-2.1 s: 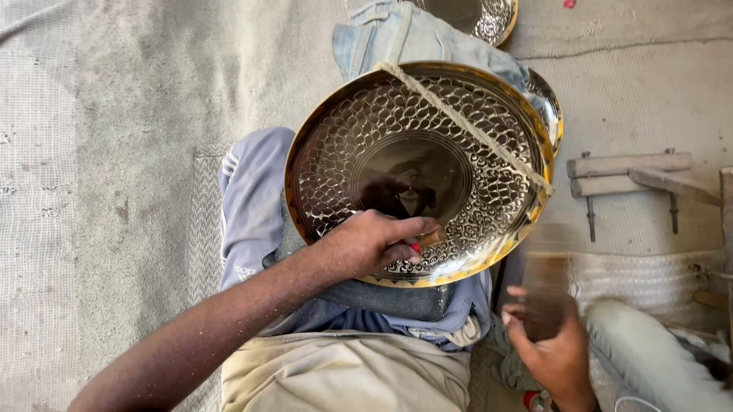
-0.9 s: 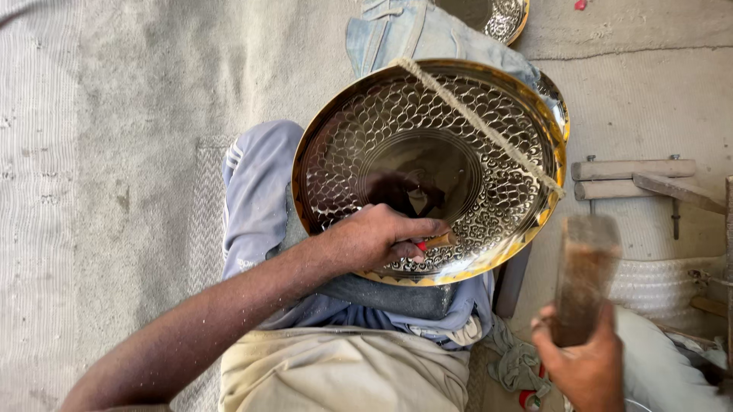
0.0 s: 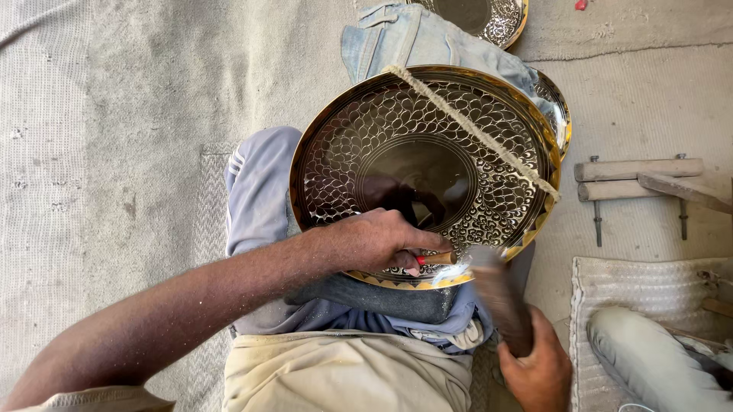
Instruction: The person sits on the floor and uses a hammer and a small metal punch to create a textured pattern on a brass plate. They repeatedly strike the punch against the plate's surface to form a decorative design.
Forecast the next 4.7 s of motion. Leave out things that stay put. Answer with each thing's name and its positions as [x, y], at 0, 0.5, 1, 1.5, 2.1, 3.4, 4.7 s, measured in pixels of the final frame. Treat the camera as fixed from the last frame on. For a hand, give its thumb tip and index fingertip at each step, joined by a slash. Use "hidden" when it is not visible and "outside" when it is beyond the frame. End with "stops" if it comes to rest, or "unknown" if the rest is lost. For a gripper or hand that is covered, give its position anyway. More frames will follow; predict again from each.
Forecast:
wooden block mallet: [502, 300] [494, 304] [550, 313] [485, 316] [524, 322] [510, 331] [575, 218]
small punch with red band: [432, 260] [431, 259] [430, 262] [426, 270] [424, 272] [422, 278] [396, 218]
left hand: [419, 276]/[453, 250] [418, 275]/[450, 251] [417, 273]/[451, 255] [414, 277]/[448, 257] [410, 281]/[447, 265] [406, 284]/[447, 274] [393, 233]/[401, 201]
right hand: [503, 337]/[526, 313] [491, 344]/[522, 316] [497, 345]/[527, 315] [484, 349]/[508, 330] [482, 350]/[510, 333] [481, 347]/[515, 324] [519, 270]/[544, 228]

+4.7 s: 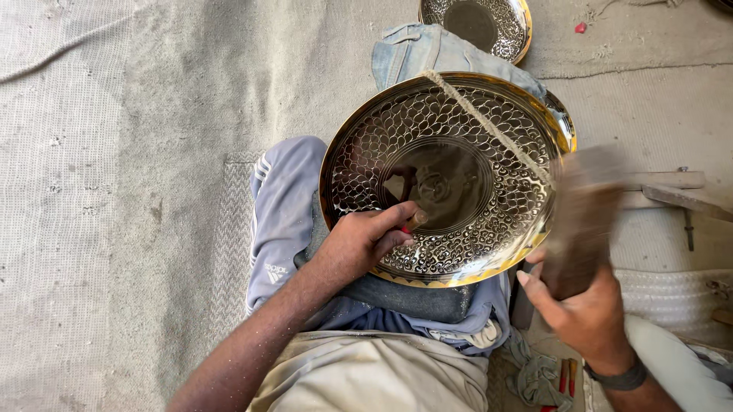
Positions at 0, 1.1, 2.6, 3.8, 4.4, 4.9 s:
wooden block mallet: [582, 227] [506, 249] [484, 224] [578, 228] [521, 300] [546, 293]
small punch with red band: [411, 224] [411, 227] [388, 231] [373, 200] [442, 252] [440, 256]
left hand: [408, 239]/[416, 208] [404, 240]/[415, 211] [394, 244]/[389, 217] [371, 217]/[365, 191] [431, 269]/[457, 239] [425, 270]/[456, 243]
right hand: [528, 276]/[552, 236] [531, 292]/[552, 242] [528, 274]/[530, 208] [502, 271]/[554, 243] [507, 337]/[535, 308] [509, 338]/[535, 301]

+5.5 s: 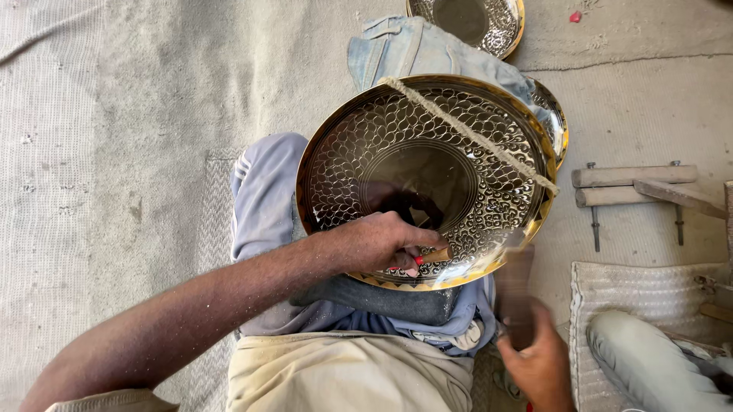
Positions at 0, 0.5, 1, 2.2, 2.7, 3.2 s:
wooden block mallet: [517, 292] [495, 290] [496, 288] [501, 283] [508, 276] [489, 279]
left hand: [417, 276]/[446, 248] [420, 275]/[444, 243] [418, 273]/[446, 242] [418, 262]/[445, 231] stops
right hand: [501, 334]/[527, 304] [513, 336]/[538, 300] [508, 324]/[537, 292] [514, 329]/[532, 294] [514, 322]/[534, 288] [512, 321]/[540, 285]

